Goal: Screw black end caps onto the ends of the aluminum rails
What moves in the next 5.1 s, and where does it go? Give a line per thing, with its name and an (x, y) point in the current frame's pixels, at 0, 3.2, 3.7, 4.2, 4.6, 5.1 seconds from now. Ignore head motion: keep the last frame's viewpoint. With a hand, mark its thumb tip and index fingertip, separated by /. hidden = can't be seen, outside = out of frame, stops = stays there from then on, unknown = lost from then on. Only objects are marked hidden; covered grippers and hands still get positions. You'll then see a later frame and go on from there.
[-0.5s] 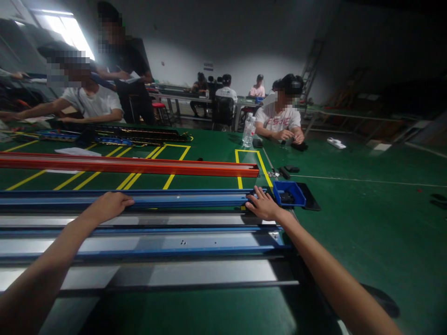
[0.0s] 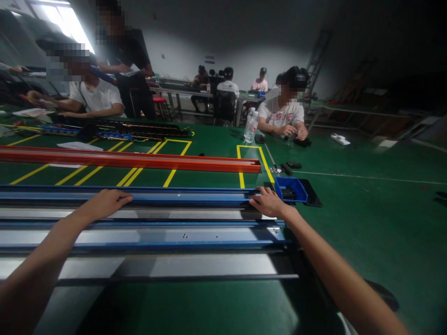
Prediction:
black and silver aluminum rail: (150, 266) (137, 268) (148, 223) (149, 203) (151, 192) (150, 185)
right hand: (249, 200)/(249, 200) (298, 277)/(291, 273) (294, 233)/(290, 234) (280, 210)/(281, 211) (271, 201)/(274, 202) (264, 193)/(270, 196)

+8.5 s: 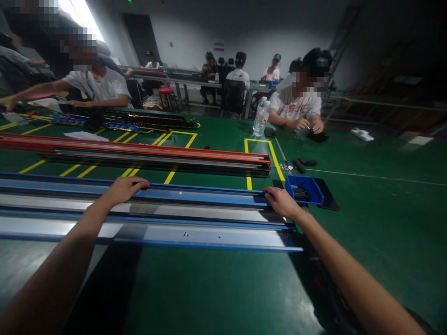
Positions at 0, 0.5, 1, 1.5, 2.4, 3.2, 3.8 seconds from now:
blue aluminum rail: (143, 195) (140, 193) (147, 193) (152, 191) (150, 189) (143, 182) (136, 191)
right hand: (266, 194)/(261, 192) (274, 194)/(267, 191) (274, 196)/(266, 193) (276, 194)/(265, 189) (267, 192)/(265, 196) (278, 184)/(273, 184) (290, 195)/(283, 194)

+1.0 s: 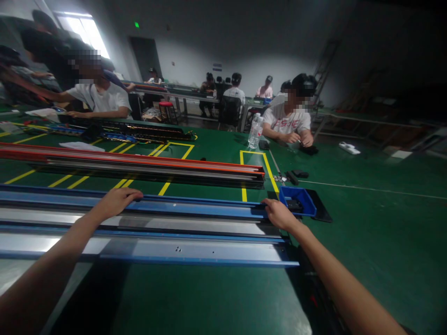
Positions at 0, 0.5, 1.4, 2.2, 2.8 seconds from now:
blue aluminum rail: (140, 205) (145, 202) (143, 200) (136, 193) (128, 202)
right hand: (268, 207)/(260, 204) (270, 206)/(260, 200) (261, 203)/(259, 207) (272, 195)/(266, 195) (283, 207)/(276, 205)

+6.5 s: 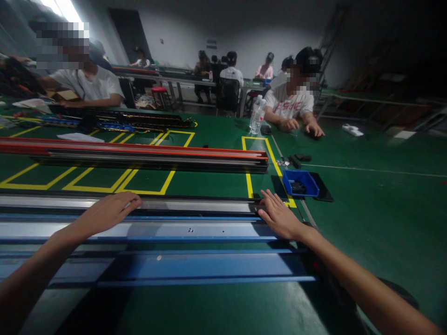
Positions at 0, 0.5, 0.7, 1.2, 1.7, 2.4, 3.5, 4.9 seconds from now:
black and silver aluminum rail: (143, 205) (146, 197) (148, 196) (148, 188) (151, 185) (153, 182) (153, 175) (148, 171)
left hand: (141, 202)/(139, 203) (146, 194)/(144, 196) (147, 191)/(145, 194) (152, 185)/(150, 188) (155, 182)/(152, 185) (156, 178)/(153, 182) (159, 172)/(156, 176) (155, 224)/(164, 216)
right hand: (258, 211)/(259, 206) (256, 206)/(257, 200) (255, 203)/(257, 198) (253, 196)/(256, 191) (252, 192)/(256, 188) (251, 187)/(255, 184) (248, 181)/(253, 178) unknown

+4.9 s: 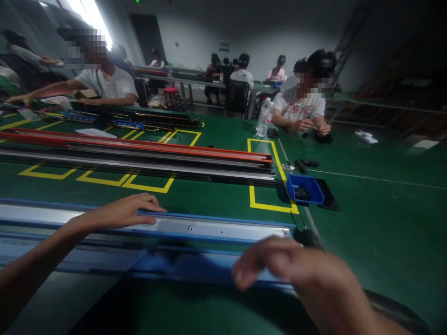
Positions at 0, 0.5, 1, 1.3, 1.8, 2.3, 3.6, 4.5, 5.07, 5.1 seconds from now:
blue rail with silver center: (147, 223) (146, 223) (147, 223) (151, 221) (153, 215) (155, 209) (161, 195) (163, 190) stops
left hand: (156, 219)/(166, 212) (154, 214)/(158, 214) (147, 214)/(158, 215) (150, 212)/(159, 212) (156, 206)/(163, 206) (159, 202)/(167, 201) (167, 191)/(172, 190) (168, 185)/(175, 186) stops

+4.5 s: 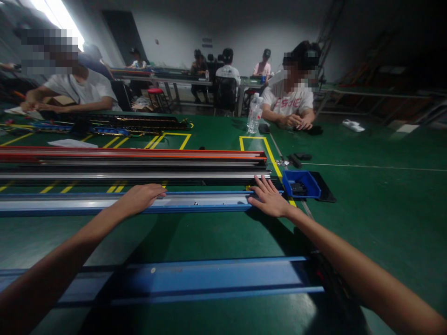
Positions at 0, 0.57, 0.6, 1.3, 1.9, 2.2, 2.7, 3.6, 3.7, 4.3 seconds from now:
left hand: (159, 194)/(167, 194) (160, 192)/(166, 193) (160, 192)/(166, 193) (161, 189)/(168, 189) (162, 188)/(168, 189) (162, 187)/(168, 189) (165, 185)/(169, 187) (214, 224)/(212, 213) (233, 268)/(232, 240) (233, 308)/(239, 259)
right hand: (248, 199)/(249, 190) (247, 196)/(248, 188) (247, 196)/(247, 188) (247, 193)/(246, 185) (246, 191)/(246, 185) (246, 191)/(246, 185) (246, 190)/(246, 185) (247, 190)/(247, 183) (247, 190)/(246, 183) (264, 176)/(260, 169)

